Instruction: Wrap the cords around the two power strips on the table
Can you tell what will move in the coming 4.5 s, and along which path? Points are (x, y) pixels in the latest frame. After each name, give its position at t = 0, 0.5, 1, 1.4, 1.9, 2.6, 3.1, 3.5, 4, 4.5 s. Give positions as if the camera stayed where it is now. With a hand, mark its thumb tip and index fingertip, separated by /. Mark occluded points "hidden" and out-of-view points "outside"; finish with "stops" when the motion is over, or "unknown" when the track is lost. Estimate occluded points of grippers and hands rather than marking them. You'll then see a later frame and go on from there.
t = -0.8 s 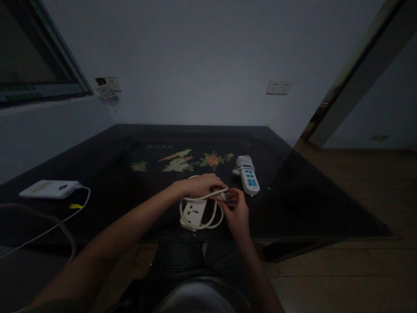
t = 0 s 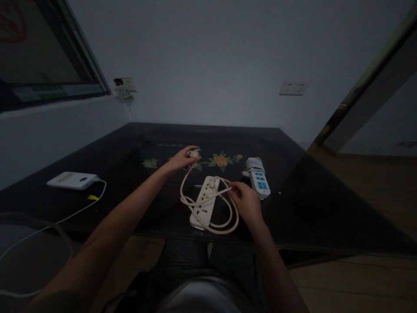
white Philips power strip with cord: (205, 202) (205, 201) (201, 199) (199, 200) (198, 201) (202, 199) (201, 199) (193, 200) stops
left hand: (201, 159)/(200, 152) (190, 164)/(188, 164) (172, 169)/(175, 168) (190, 189)/(189, 189) (188, 199)/(191, 197) (188, 192)/(190, 197) (185, 188)/(192, 196) (181, 193)/(184, 182) (182, 206)/(189, 197) (205, 236)/(215, 232)
right hand: (231, 190)/(228, 187) (223, 194)/(222, 189) (202, 203)/(204, 203) (196, 194)/(198, 194) (195, 199)/(195, 193) (194, 238)/(198, 230) (203, 241)/(201, 245) (241, 223)/(238, 225) (233, 229)/(229, 231) (224, 227)/(221, 229)

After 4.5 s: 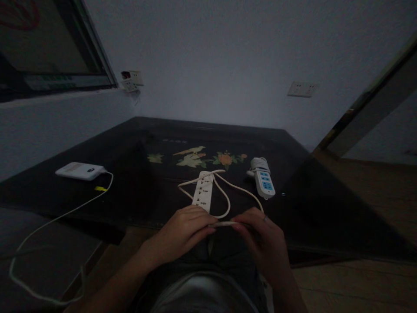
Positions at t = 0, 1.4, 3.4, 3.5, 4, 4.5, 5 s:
white Philips power strip with cord: (203, 194) (204, 202) (202, 198) (202, 198) (203, 199) (203, 197) (207, 203)
left hand: (214, 231)/(224, 227) (300, 217)/(354, 229) unknown
right hand: (234, 223)/(231, 225) (278, 215)/(261, 214) (237, 173)/(233, 166) (238, 172)/(233, 166) (234, 208)/(227, 205) (214, 227)/(208, 222) (218, 223)/(213, 210)

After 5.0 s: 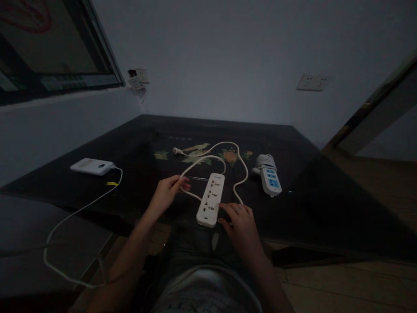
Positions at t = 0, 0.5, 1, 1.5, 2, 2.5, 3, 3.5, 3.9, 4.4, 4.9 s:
white Philips power strip with cord: (212, 199) (212, 198) (213, 195) (215, 191) stops
left hand: (185, 179)/(188, 181) (181, 179)/(182, 164) (177, 187)/(180, 176) (174, 200)/(180, 185) (178, 209)/(188, 194) (189, 213)/(197, 204) (190, 203)/(197, 197) (197, 195)/(204, 192) (187, 197)/(193, 192) (190, 196)/(192, 186) (206, 190)/(207, 184)
right hand: (223, 219)/(218, 207) (209, 225)/(213, 201) (214, 220)/(217, 200) (218, 216)/(223, 199) (218, 214)/(221, 204) (219, 227)/(219, 207) (227, 221)/(227, 211) (214, 231)/(208, 232) (193, 227)/(192, 218) (203, 222)/(195, 210) (211, 210)/(207, 195)

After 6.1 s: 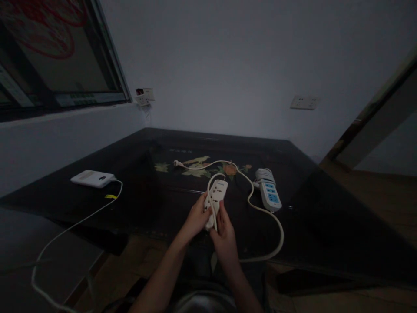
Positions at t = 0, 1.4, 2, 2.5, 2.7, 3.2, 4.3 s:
white Philips power strip with cord: (215, 203) (210, 205) (204, 202) (210, 200) (203, 198) (216, 211) (181, 236)
left hand: (212, 206)/(212, 191) (212, 224)/(204, 195) (207, 220)/(196, 191) (204, 221)/(203, 192) (195, 219)/(197, 190) (205, 229)/(209, 204) (168, 251)/(193, 237)
right hand: (211, 230)/(220, 201) (253, 226)/(243, 197) (209, 243)/(195, 215) (200, 259)/(191, 231) (226, 239)/(218, 219) (265, 218)/(258, 210) (247, 204)/(240, 222)

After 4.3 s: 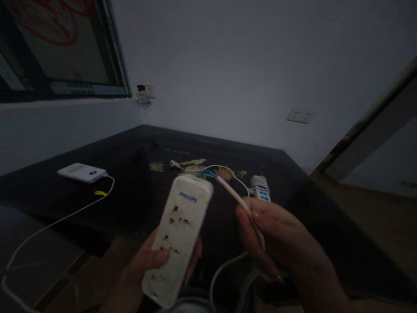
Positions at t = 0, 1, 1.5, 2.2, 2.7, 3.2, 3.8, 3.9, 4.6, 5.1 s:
white Philips power strip with cord: (178, 239) (189, 232) (183, 230) (171, 211) (168, 218) (173, 207) (185, 222) (188, 228) (208, 259) (211, 253)
left hand: (163, 254)/(188, 240) (184, 246)/(193, 210) (175, 273)/(197, 227) (172, 229)/(179, 208) (164, 235)/(184, 215) (178, 210)/(175, 194) (190, 226)/(193, 202) (192, 234)/(197, 206) (201, 282)/(216, 239) (201, 284)/(213, 243)
right hand: (248, 210)/(239, 228) (207, 138)/(210, 142) (219, 159)/(216, 167) (229, 186)/(222, 183) (215, 206)/(205, 204) (209, 215)/(207, 215) (206, 214)/(216, 212) (204, 217)/(215, 215) (202, 208)/(206, 212) (210, 201)/(211, 212)

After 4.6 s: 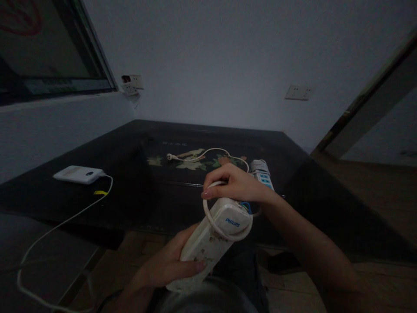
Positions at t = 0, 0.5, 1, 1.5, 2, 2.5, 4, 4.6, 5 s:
white Philips power strip with cord: (210, 244) (213, 239) (213, 236) (218, 242) (219, 258) (208, 236) (184, 220) (182, 213) (185, 213)
left hand: (205, 266)/(218, 225) (205, 268)/(215, 229) (205, 266)/(212, 224) (206, 278)/(220, 231) unknown
right hand: (199, 197)/(204, 200) (208, 189)/(210, 199) (209, 192)/(210, 200) (205, 181)/(207, 191) (185, 205)/(188, 208) (199, 198)/(203, 202) (217, 178)/(217, 185) (218, 195)/(215, 198) (221, 200)/(217, 201)

